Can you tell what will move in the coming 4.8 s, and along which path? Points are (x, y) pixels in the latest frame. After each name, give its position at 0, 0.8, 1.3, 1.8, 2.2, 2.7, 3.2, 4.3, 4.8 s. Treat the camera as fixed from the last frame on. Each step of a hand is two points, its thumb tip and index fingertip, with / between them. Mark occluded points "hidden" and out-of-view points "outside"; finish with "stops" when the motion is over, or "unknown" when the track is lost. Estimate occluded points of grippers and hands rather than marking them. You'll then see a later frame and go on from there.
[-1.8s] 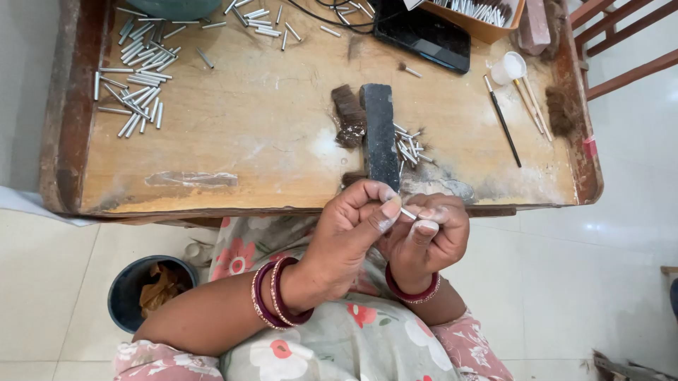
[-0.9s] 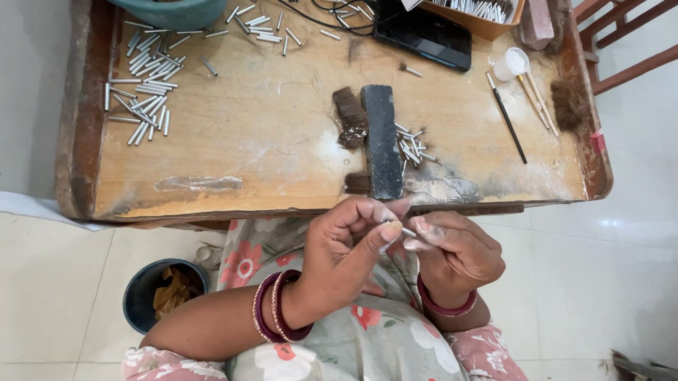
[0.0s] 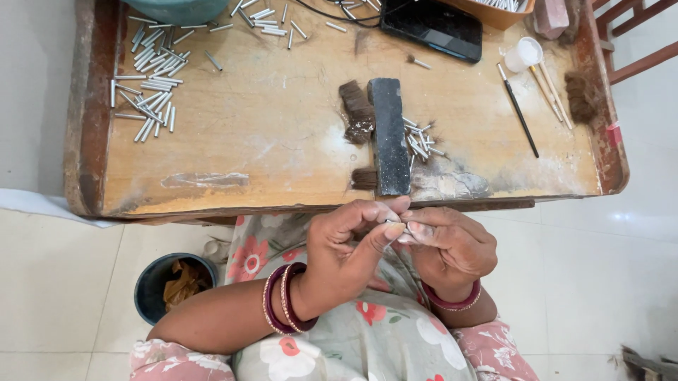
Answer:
small tuft of brown bristles: hidden hidden (361, 178) (389, 178) (406, 205) (402, 209) (398, 213) (426, 224) (433, 220)
left hand: (392, 227)/(395, 222) (381, 201)/(362, 151) (347, 190)/(343, 152) (365, 191)/(358, 181) (402, 204)/(391, 210) (360, 195)/(361, 206) (389, 214)/(386, 220) (325, 141)/(345, 122) (403, 204)/(406, 201)
right hand: (411, 225)/(419, 227) (389, 192)/(403, 182) (370, 185)/(372, 184) (398, 179)/(403, 175) (413, 209)/(419, 206) (423, 205)/(432, 187) (399, 211)/(412, 213) (443, 219)/(446, 210) (441, 227)/(439, 215)

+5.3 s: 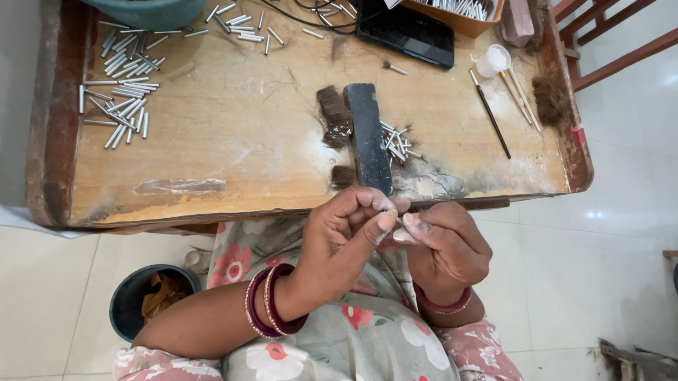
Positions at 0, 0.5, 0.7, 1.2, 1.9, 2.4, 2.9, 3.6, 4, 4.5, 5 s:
small silver metal tube: (399, 221) (398, 226) (400, 229) (406, 180) hidden hidden hidden hidden hidden hidden hidden
small tuft of brown bristles: hidden hidden hidden hidden hidden (344, 188) (387, 189) (379, 204) (408, 211) (414, 206) (410, 215)
left hand: (387, 218)/(391, 213) (381, 224)/(384, 220) (385, 229)/(389, 224) (352, 189)/(353, 173) (364, 200)/(344, 147) (341, 198)/(337, 165) (348, 202)/(345, 185) (381, 213)/(371, 220) (215, 92)/(212, 82) (156, 61)/(152, 53) (390, 203)/(392, 201)
right hand: (398, 223)/(418, 220) (399, 232)/(422, 221) (400, 224)/(411, 224) (406, 181)/(414, 180) (368, 188)/(377, 175) (352, 189)/(358, 187) (390, 191)/(397, 186) (382, 212)/(390, 207) (423, 208)/(425, 202) (424, 208)/(429, 198) (421, 223)/(418, 211)

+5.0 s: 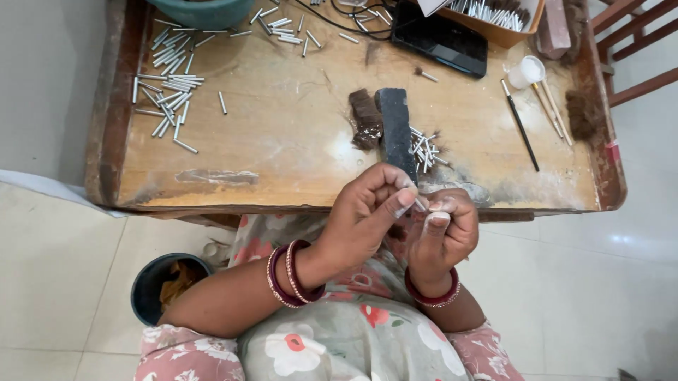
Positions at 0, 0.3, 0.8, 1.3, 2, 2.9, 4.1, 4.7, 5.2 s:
black-handled paintbrush: (520, 127) (520, 127) (520, 127) (520, 127) (520, 127) (443, 226) (461, 282) (450, 302) (479, 177)
silver tube with brown bristles: (418, 203) (419, 209) (418, 216) (420, 224) (405, 222) (361, 179) (408, 234) (406, 221) (461, 148)
left hand: (410, 198)/(411, 197) (404, 199)/(407, 201) (403, 214)/(407, 210) (404, 220)/(406, 216) (392, 222)/(391, 217) (350, 181)/(353, 176) (396, 233)/(395, 224) (402, 235)/(401, 237) (362, 154)/(351, 127)
right hand: (439, 220)/(436, 209) (439, 222)/(439, 211) (415, 222)/(437, 217) (417, 227)/(436, 221) (410, 219)/(416, 224) (431, 219)/(440, 212) (402, 240)/(407, 230) (405, 245)/(413, 241) (458, 163)/(468, 157)

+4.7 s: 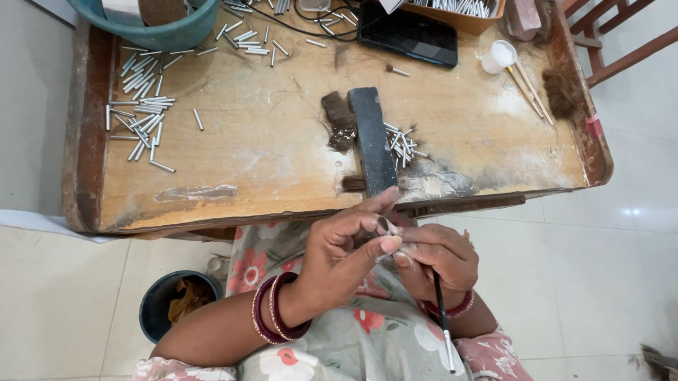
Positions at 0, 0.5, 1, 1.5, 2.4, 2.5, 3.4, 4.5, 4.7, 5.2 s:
black-handled paintbrush: (441, 307) (468, 174) (442, 234) (423, 229) (406, 226) (406, 226) (399, 275) (400, 235) (400, 237) (418, 259)
silver tube with brown bristles: (390, 229) (447, 147) (456, 144) stops
silver tube with brown bristles: hidden hidden hidden (380, 204) (351, 200) (351, 200) (370, 220) (349, 209) (348, 211) (372, 223)
left hand: (390, 242)/(390, 244) (343, 165)/(328, 141) (392, 202)/(396, 197) (377, 206)/(382, 202) (347, 198)/(348, 194) (348, 199)/(350, 195) (371, 216)/(381, 218) (346, 207)/(343, 206) (345, 209)/(342, 209) (352, 222)/(353, 216)
right hand: (396, 251)/(403, 246) (446, 162)/(455, 155) (411, 208)/(415, 211) (393, 220)/(401, 206) (407, 224)/(410, 218) (410, 223)/(409, 218) (387, 228)/(380, 228) (406, 227)/(404, 224) (409, 227)/(401, 223) (390, 248)/(398, 224)

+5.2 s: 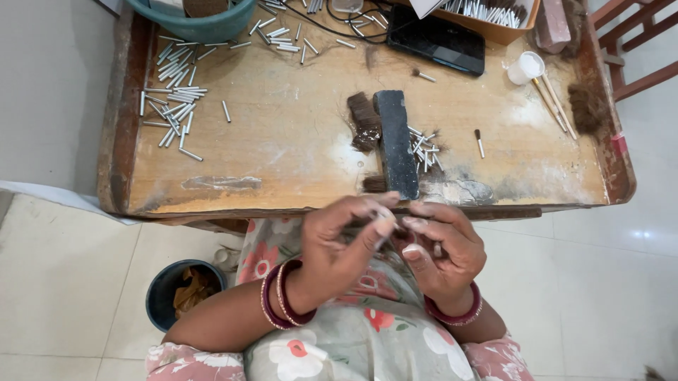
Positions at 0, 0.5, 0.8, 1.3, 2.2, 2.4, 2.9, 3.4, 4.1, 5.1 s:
black-handled paintbrush: (437, 255) (457, 281) (461, 281) (446, 234) (435, 223) (419, 220) (420, 222) (454, 272) (455, 237) (423, 127)
silver tube with brown bristles: (392, 215) (398, 240) (403, 239) (404, 216) (468, 138) stops
silver tube with brown bristles: hidden hidden hidden hidden (389, 190) (366, 185) (370, 194) (406, 238) (411, 212) hidden
left hand: (371, 213)/(372, 208) (383, 227)/(382, 229) (386, 230)/(389, 227) (401, 224)/(406, 196) (386, 198)/(389, 192) (359, 186)/(361, 181) (371, 199)/(369, 200) (394, 227)/(393, 229) (398, 217)/(399, 201) (349, 157)/(344, 150)
right hand: (406, 243)/(415, 220) (405, 251)/(413, 241) (406, 252)/(412, 244) (420, 219)/(426, 214) (400, 229)/(438, 180) (416, 221)/(422, 208) (413, 220)/(422, 211) (410, 248)/(415, 240) (424, 225)/(427, 221) (424, 135)/(430, 130)

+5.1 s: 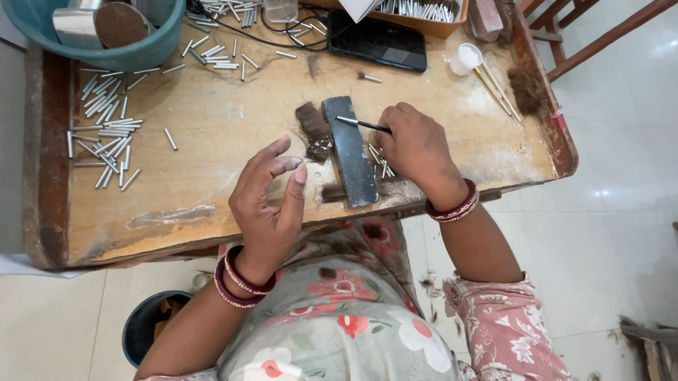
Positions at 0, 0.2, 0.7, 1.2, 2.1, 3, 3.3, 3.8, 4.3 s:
black-handled paintbrush: (376, 127) (399, 126) (393, 203) (402, 252) (373, 228) (399, 258) (418, 275) (408, 287) (440, 185)
silver tube with brown bristles: hidden hidden (331, 190) (357, 217) (319, 203) (359, 240) (361, 247) (363, 239) (413, 162)
left hand: (300, 170)/(293, 163) (304, 176)/(300, 160) (329, 197)/(331, 193) (346, 216)/(351, 215) (312, 210)/(314, 205) (341, 240)/(341, 228) (343, 241)/(345, 235) (347, 243)/(351, 225) (329, 195)/(304, 155)
right hand: (379, 135)/(383, 129) (382, 132)/(393, 121) (382, 213)/(394, 167) (373, 220)/(371, 220) (370, 228)/(372, 216) (365, 251)/(371, 233) (369, 252)/(376, 244) (366, 248)/(377, 243) (419, 174)/(422, 169)

